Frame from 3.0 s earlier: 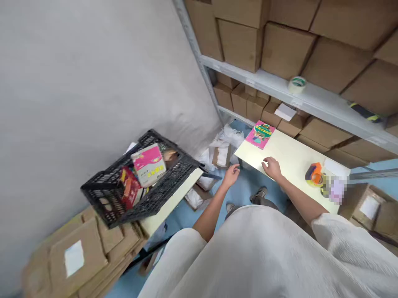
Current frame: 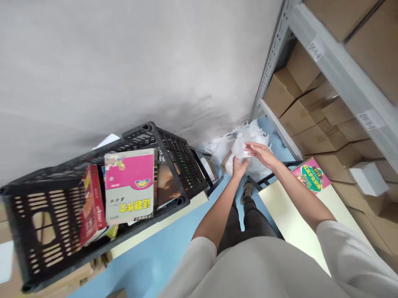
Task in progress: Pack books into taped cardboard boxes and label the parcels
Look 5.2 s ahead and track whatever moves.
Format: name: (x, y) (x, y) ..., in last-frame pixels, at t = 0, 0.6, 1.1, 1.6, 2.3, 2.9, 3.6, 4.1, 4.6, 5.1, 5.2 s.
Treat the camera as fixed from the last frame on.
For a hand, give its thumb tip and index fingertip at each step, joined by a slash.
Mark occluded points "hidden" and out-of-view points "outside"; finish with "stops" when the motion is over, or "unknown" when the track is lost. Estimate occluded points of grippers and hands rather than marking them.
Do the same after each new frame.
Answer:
white foam wrapping sheet: (243, 149) (298, 204) (370, 269) outside (338, 289) (310, 270) (312, 284) (314, 287) (312, 286) (318, 287) (316, 285)
left hand: (202, 159)/(200, 156) (225, 164)/(221, 166) (295, 202)/(276, 197) (271, 188)/(267, 181) (245, 203)/(250, 202) (229, 200)/(232, 200) (228, 208)/(238, 199) (227, 200)/(228, 198) (224, 202)/(231, 194) (226, 195)/(229, 197) (224, 196)/(227, 199)
right hand: (202, 147)/(198, 146) (242, 178)/(243, 171) (263, 209)/(268, 204) (311, 226)/(302, 224) (269, 219)/(266, 217) (257, 210)/(257, 203) (245, 226)/(249, 214) (242, 216)/(247, 207) (239, 219)/(248, 211) (231, 213)/(229, 209) (229, 213)/(228, 209)

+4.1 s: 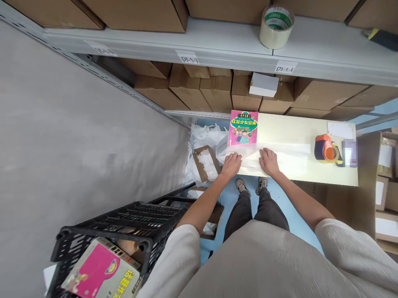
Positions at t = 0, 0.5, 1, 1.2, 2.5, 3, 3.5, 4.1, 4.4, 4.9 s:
pink children's book: (244, 129) (244, 129) (244, 129) (244, 129) (242, 125) (242, 124) (251, 118) (266, 149) (265, 152) (263, 153)
white foam wrapping sheet: (255, 157) (251, 159) (246, 158) (245, 158) (247, 154) (247, 154) (247, 154) (247, 154) (247, 154) (291, 157)
left hand: (193, 163)/(194, 160) (193, 167)/(192, 156) (189, 160)/(193, 159) (188, 163)/(194, 161) (196, 167)/(197, 151) (195, 168)/(196, 152) (198, 164)/(195, 150) (198, 154)/(194, 140) (210, 164)/(207, 149) (209, 166)/(208, 152)
right hand: (213, 160)/(212, 151) (213, 164)/(215, 152) (203, 167)/(201, 165) (202, 168)/(201, 166) (205, 141)/(206, 141) (204, 136)/(204, 137) (216, 136)/(214, 132) (227, 155)/(227, 155) (229, 159)/(229, 157) (245, 161)/(250, 160)

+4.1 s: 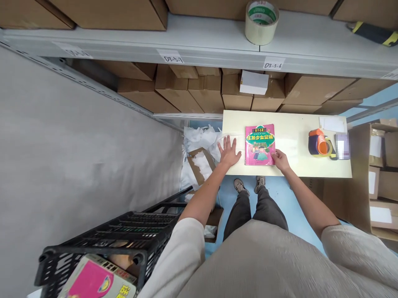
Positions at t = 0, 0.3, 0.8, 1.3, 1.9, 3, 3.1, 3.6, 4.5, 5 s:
pink children's book: (260, 145) (259, 147) (258, 149) (258, 149) (258, 148) (268, 138) (264, 139) (257, 141) (267, 138) (267, 138)
white foam wrapping sheet: (241, 150) (241, 150) (284, 152) (272, 141) (259, 147) (254, 137) (247, 139) (236, 139) (238, 144) (225, 142)
left hand: (194, 154)/(189, 140) (206, 163)/(202, 148) (205, 166)/(204, 151) (201, 161)/(202, 150) (206, 162)/(210, 156) (219, 145)/(219, 146) (214, 147)/(212, 145) (202, 150)/(196, 141) (187, 154)/(187, 155) (177, 162)/(177, 161)
right hand: (222, 153)/(222, 153) (225, 157)/(225, 155) (241, 158)/(245, 157) (214, 156)/(212, 150) (224, 151)/(226, 148) (226, 139)/(223, 145) (224, 142)/(222, 146) (223, 151)/(225, 148) (202, 150)/(198, 145) (195, 142)/(193, 141)

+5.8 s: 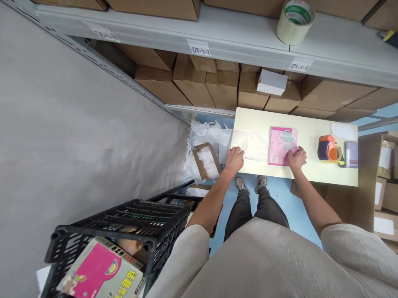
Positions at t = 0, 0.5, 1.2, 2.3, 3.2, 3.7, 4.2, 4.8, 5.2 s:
pink children's book: (283, 147) (283, 149) (288, 149) (292, 157) stops
white foam wrapping sheet: (253, 146) (251, 146) (254, 149) (259, 158) stops
black and yellow utility knife: (341, 156) (341, 156) (341, 156) (362, 171) (380, 164) (358, 159) (294, 152) (269, 144) (266, 145)
left hand: (192, 160)/(196, 157) (214, 154)/(216, 145) (216, 152)/(219, 139) (253, 164)/(256, 154) (268, 163)/(273, 152) (246, 154)/(247, 143) (209, 149)/(210, 139) (208, 150)/(209, 135) (209, 146)/(210, 135)
right hand: (241, 153)/(248, 148) (241, 149)/(245, 151) (246, 146)/(251, 144) (287, 163)/(286, 157) (294, 156)/(296, 153) (267, 152)/(261, 147) (233, 147)/(233, 153) (218, 148)/(220, 145) (215, 149)/(217, 147)

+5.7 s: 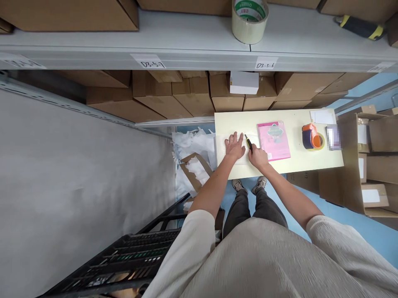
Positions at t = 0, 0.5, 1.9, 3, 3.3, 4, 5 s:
black and yellow utility knife: (249, 144) (251, 154) (256, 173) (297, 161) (320, 136) (356, 40) (349, 38)
left hand: (196, 148)/(195, 136) (195, 148)/(194, 139) (196, 159)/(195, 149) (194, 159)/(193, 150) (193, 159)/(192, 149) (193, 159)/(190, 148) (196, 153)/(193, 143)
right hand: (203, 152)/(204, 150) (205, 161)/(206, 159) (209, 183)/(210, 180) (244, 162)/(238, 153) (276, 135)/(260, 130) (297, 56)/(290, 46) (210, 155)/(208, 145)

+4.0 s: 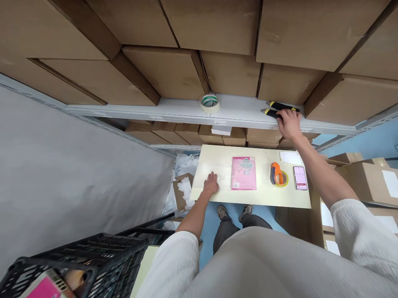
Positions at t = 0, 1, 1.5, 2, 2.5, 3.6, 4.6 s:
left hand: (168, 186)/(170, 176) (171, 181)/(171, 172) (171, 180)/(172, 171) (170, 178)/(170, 167) (168, 177)/(166, 168) (165, 174)/(169, 172) (164, 185)/(166, 184)
right hand: (231, 121)/(228, 115) (181, 185)/(183, 175) (181, 183)/(183, 174) (178, 181)/(180, 169) (178, 180)/(182, 169) (181, 173)/(181, 171) (178, 188)/(179, 187)

